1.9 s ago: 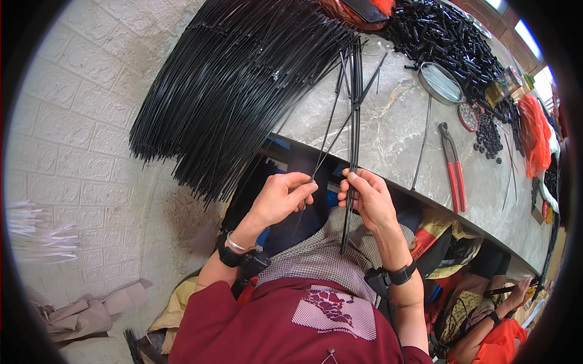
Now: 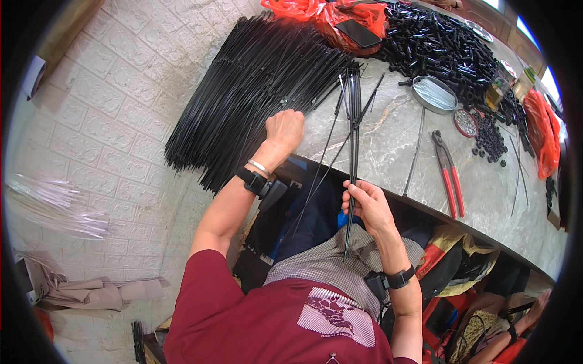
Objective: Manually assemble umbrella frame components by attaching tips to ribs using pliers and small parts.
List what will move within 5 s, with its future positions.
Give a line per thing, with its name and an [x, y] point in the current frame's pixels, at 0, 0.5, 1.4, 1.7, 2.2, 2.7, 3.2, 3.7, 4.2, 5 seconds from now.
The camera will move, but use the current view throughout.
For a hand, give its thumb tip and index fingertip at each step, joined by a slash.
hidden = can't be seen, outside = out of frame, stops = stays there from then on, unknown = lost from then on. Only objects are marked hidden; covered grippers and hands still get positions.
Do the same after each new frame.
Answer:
bundle of black umbrella ribs: [353, 150] [352, 150] [355, 140] [377, 136] [466, 137] [440, 126] [445, 136] [433, 140] [386, 129] [372, 135]
left hand: [298, 124]/[293, 124] [313, 124]/[307, 121] [322, 99]/[332, 88] [319, 93]/[328, 80] [325, 86]/[330, 72] [432, 163]/[431, 165] [449, 177]/[451, 179] [389, 121]/[378, 73] [395, 162]/[410, 83] [402, 126]/[417, 113]
right hand: [351, 185]/[344, 186] [350, 184]/[341, 185] [351, 171]/[341, 177] [380, 176]/[367, 175] [439, 197]/[426, 187] [424, 212]/[407, 202] [428, 215]/[409, 209] [432, 195]/[409, 207] [406, 210]/[386, 194] [383, 212]/[362, 207]

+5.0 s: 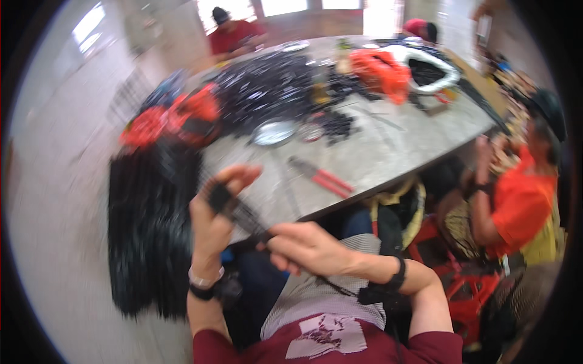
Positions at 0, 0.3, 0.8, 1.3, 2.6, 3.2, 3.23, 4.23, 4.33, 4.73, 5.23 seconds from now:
bundle of black umbrella ribs: [228, 205] [207, 209] [229, 209] [246, 202] [277, 181] [257, 208] [254, 207] [266, 222] [270, 219] [272, 229] [272, 231]
red-handled pliers: [319, 176] [319, 176] [319, 176] [319, 176] [319, 176] [319, 176] [319, 176] [319, 176] [319, 176] [319, 176] [299, 179]
left hand: [239, 186]/[244, 169] [229, 197]/[229, 181] [246, 203]/[242, 189] [273, 201]/[274, 193] [282, 200]/[287, 194] [273, 242]/[276, 211] [275, 242]/[276, 216] [284, 242]/[295, 233] [285, 241]/[297, 231] [280, 247]/[296, 234] [278, 247]/[294, 233]
right hand: [274, 242]/[262, 251] [266, 246]/[255, 252] [270, 242]/[265, 257] [293, 239]/[279, 244] [305, 230]/[294, 237] [289, 245]/[284, 250] [288, 246]/[283, 249] [281, 205]/[287, 204] [264, 189]/[275, 174] [252, 198]/[260, 175] [290, 184]/[281, 168]

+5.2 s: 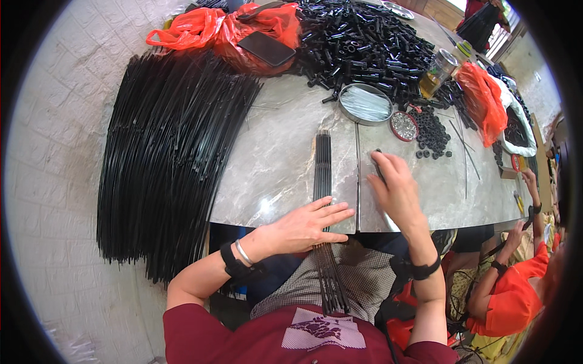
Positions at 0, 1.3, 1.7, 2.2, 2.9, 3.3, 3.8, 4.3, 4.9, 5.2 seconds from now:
red-handled pliers: [386, 182] [403, 188] stops
thin silver wire: hidden hidden [349, 132] [342, 134] [341, 134] [339, 135] [337, 134] [335, 134] [333, 132] [341, 134]
right hand: [372, 181]/[373, 158] [371, 106]/[371, 106] [361, 129]/[357, 128] [355, 135]/[355, 135] [355, 136]/[354, 136] [351, 139]/[349, 136] [351, 139]/[347, 135] [348, 139]/[346, 135] [348, 137]/[345, 134] [360, 137]/[359, 134]

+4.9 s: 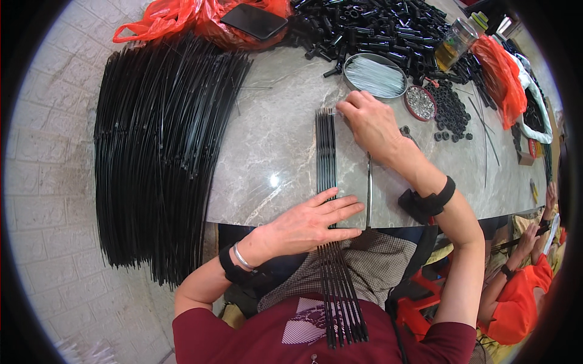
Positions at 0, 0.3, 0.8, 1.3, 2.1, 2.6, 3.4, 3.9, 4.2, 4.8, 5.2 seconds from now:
right hand: [354, 116]/[350, 112] [368, 115]/[366, 112] [365, 116]/[364, 113] [367, 117]/[364, 115] [359, 115]/[354, 112] [368, 118]/[364, 116] [368, 114]/[362, 113] [369, 116]/[363, 114] [367, 116]/[361, 114] [366, 112]/[361, 111] [359, 114]/[355, 112]

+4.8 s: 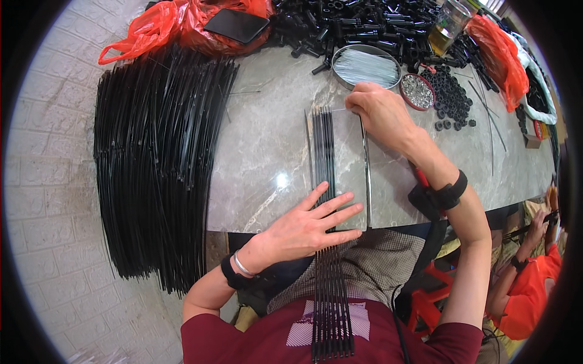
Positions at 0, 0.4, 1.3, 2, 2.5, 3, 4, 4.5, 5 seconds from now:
right hand: [359, 107]/[355, 106] [352, 109]/[348, 108] [363, 110]/[359, 107] [355, 110]/[350, 109] [350, 106]/[347, 105] [342, 111]/[328, 106] [367, 109]/[366, 103] [364, 111]/[362, 109] [361, 111]/[359, 108]

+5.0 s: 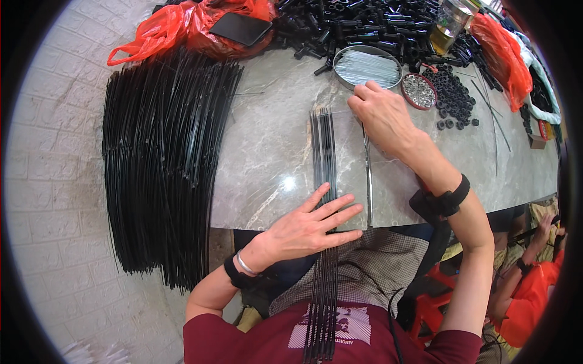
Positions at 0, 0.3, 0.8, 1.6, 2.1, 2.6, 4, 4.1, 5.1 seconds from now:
thin silver wire: [339, 111] [335, 113] [330, 113] [326, 113] [315, 114] stops
right hand: [362, 111]/[361, 108] [357, 111]/[356, 110] [354, 111]/[350, 108] [348, 113]/[345, 109] [340, 112]/[334, 109] [372, 76]/[371, 71] [355, 111]/[351, 110] [354, 112]/[350, 111] [349, 107]/[344, 103]

